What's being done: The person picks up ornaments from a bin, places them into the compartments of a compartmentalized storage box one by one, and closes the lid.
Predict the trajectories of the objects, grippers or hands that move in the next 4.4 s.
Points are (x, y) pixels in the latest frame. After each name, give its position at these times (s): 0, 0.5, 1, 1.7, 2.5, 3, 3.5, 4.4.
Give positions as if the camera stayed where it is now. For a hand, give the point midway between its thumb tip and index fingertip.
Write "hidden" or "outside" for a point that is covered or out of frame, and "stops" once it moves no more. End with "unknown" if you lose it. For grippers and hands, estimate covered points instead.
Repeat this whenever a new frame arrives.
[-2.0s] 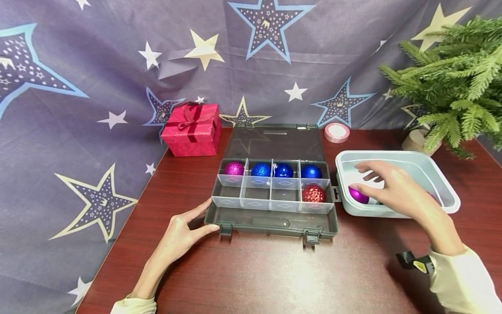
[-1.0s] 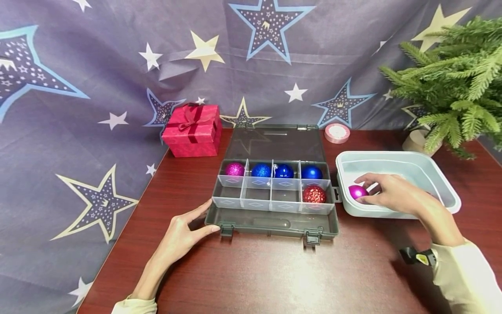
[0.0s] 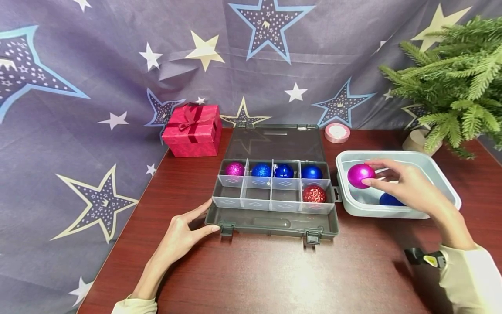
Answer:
smooth magenta ball ornament: (361, 176) (356, 169) (336, 173) (304, 179) (283, 193) stops
right hand: (360, 174) (354, 168) (334, 169) (302, 177) (291, 179) (298, 178) (327, 175) (384, 184)

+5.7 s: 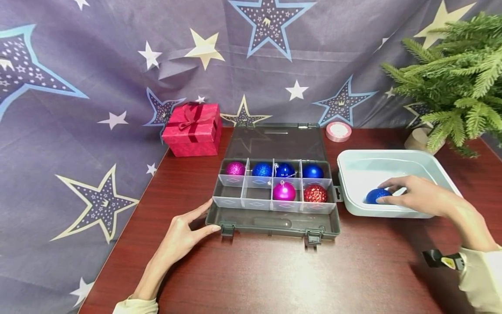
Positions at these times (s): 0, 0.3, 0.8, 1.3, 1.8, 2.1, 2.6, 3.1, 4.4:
blue glitter ball ornament: (379, 197) (375, 192) (368, 175) (347, 168) (323, 167) (308, 171) (285, 171) (265, 174) (260, 191)
right hand: (371, 194) (369, 188) (365, 174) (344, 165) (319, 165) (303, 168) (281, 169) (261, 171) (320, 166)

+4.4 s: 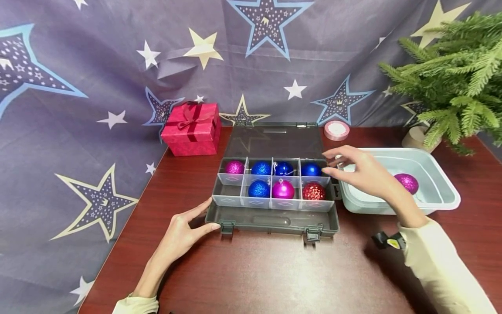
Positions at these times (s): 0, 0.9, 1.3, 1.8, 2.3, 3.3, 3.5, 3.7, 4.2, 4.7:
pink glitter ball ornament: (406, 184) (406, 184) (403, 185) (398, 187) (392, 184) (361, 169) (355, 165) (351, 163) (327, 161) (301, 163)
right hand: (318, 164) (397, 174) (396, 180) (389, 182) (384, 180) (356, 165) (350, 161) (345, 158) (319, 156) (295, 159)

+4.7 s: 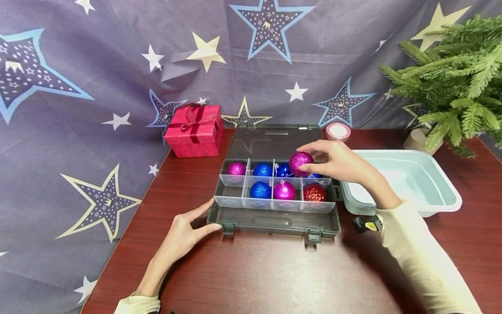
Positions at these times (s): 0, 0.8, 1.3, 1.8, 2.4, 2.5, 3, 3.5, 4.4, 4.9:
pink glitter ball ornament: (301, 164) (263, 169) (245, 172) (234, 174) (230, 179) (233, 189) stops
right hand: (296, 160) (256, 166) (237, 169) (227, 171) (222, 171) (223, 171) (240, 164) (267, 152) (310, 137) (320, 126)

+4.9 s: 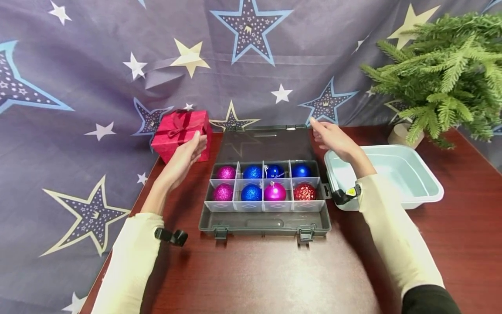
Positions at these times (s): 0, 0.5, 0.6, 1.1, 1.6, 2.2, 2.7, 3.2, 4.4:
translucent grey storage box lid: (267, 145) (267, 145) (267, 145) (267, 145) (267, 145) (267, 144) (265, 138) (265, 129) (261, 130)
right hand: (305, 126) (306, 124) (303, 125) (303, 124) (302, 125) (301, 126) (302, 119) (309, 111) (323, 119)

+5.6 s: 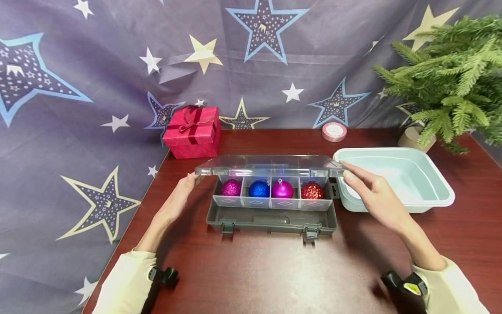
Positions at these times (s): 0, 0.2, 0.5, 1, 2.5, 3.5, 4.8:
translucent grey storage box lid: (270, 164) (269, 169) (271, 177) (271, 185) (272, 189) stops
left hand: (197, 170) (201, 172) (204, 179) (205, 196) (211, 206) (211, 206) (214, 209)
right hand: (335, 168) (333, 174) (332, 185) (329, 201) (325, 215) (320, 219) (319, 219)

